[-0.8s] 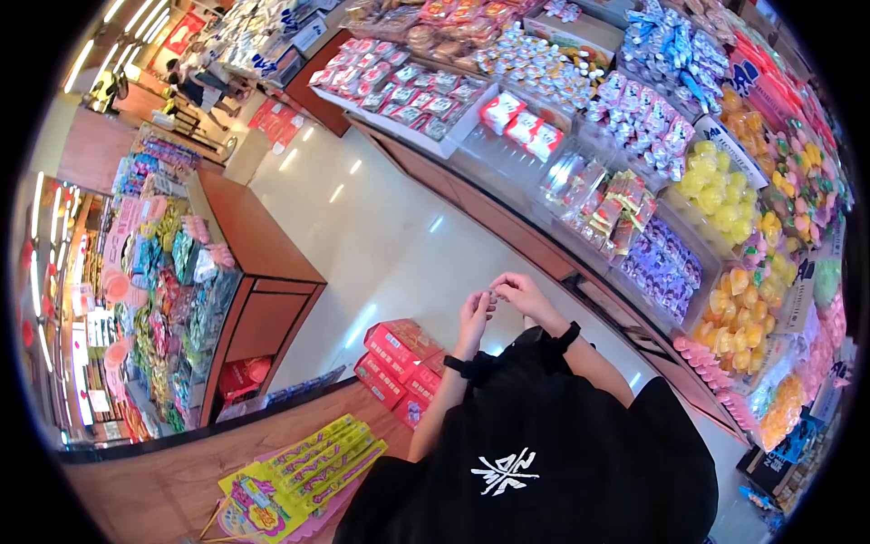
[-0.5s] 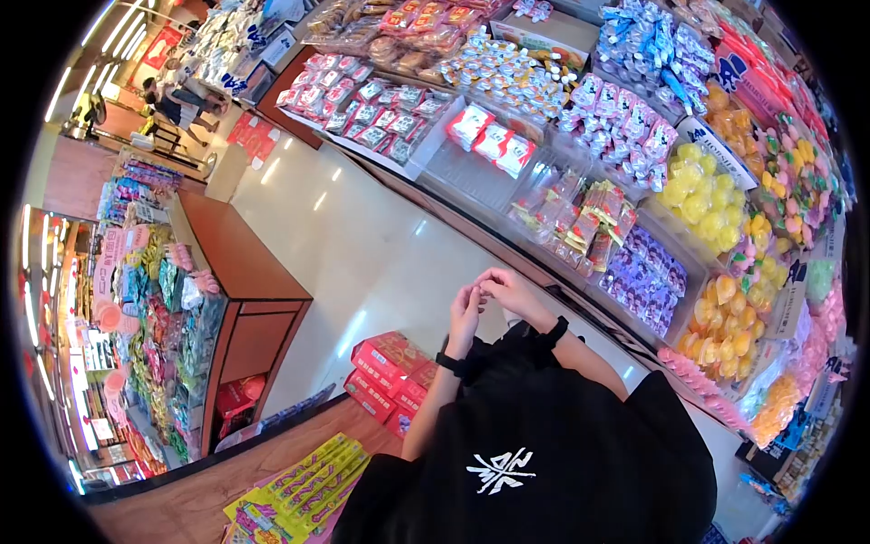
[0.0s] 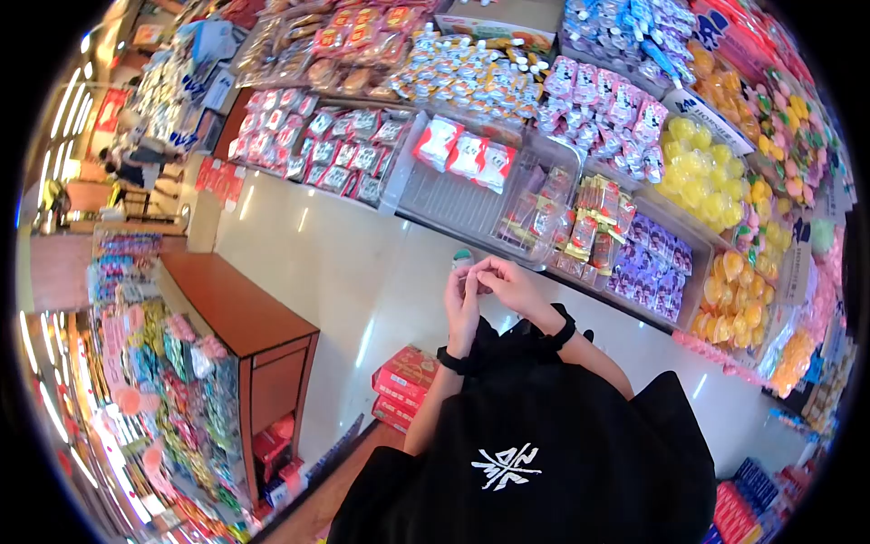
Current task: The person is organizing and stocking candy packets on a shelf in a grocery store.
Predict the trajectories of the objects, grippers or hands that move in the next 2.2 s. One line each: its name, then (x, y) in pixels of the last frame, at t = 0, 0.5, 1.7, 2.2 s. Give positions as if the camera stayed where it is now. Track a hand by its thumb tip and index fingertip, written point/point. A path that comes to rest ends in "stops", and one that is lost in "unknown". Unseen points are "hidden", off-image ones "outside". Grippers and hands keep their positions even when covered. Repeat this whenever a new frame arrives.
red and white candy packet: (495, 166) (495, 166) (509, 155) (547, 221)
left hand: (471, 271)/(477, 266) (459, 155)/(470, 159) (480, 147)/(489, 158) (538, 232)/(544, 238)
right hand: (479, 271)/(472, 272) (474, 152)/(473, 152) (490, 148)/(496, 146) (549, 244)/(551, 237)

